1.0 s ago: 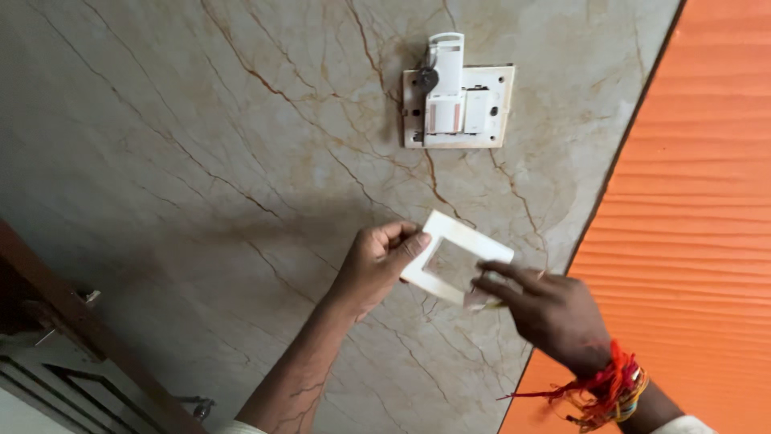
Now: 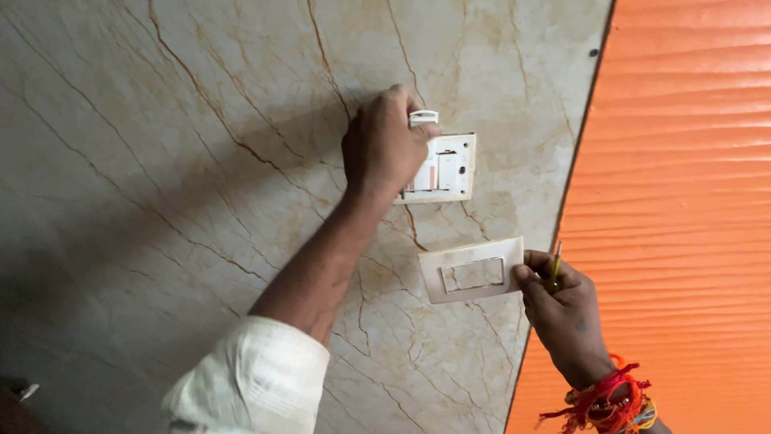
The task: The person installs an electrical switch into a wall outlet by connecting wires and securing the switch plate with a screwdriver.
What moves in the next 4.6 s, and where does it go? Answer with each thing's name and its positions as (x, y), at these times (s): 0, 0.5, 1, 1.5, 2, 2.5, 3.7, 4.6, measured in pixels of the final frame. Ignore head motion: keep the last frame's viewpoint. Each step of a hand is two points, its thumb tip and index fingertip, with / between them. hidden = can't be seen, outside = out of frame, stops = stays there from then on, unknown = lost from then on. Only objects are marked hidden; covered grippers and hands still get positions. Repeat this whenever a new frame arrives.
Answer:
white switch cover plate: (471, 270) (479, 278) (443, 168) (429, 171) (430, 170) (430, 168) (427, 167) (429, 158)
white key tag with key: (423, 123) (406, 174) (391, 221) (382, 235) (389, 237) (382, 237) (379, 242) (381, 222)
small yellow screwdriver: (555, 265) (566, 268) (533, 158) (516, 168) (521, 150) (517, 148) (416, 203) (440, 156)
left hand: (437, 121)/(414, 117) (424, 85)/(414, 88) (380, 158)/(379, 162) (392, 166)/(382, 169) (395, 169)/(381, 176) (391, 165)/(379, 180) (385, 167)/(372, 189) (375, 140)/(379, 166)
right hand: (519, 268)/(511, 262) (528, 273)/(523, 267) (488, 160)/(486, 160) (472, 167)/(479, 165) (475, 159)/(484, 156) (465, 154)/(481, 156) (392, 213)/(423, 218) (413, 179)/(430, 182)

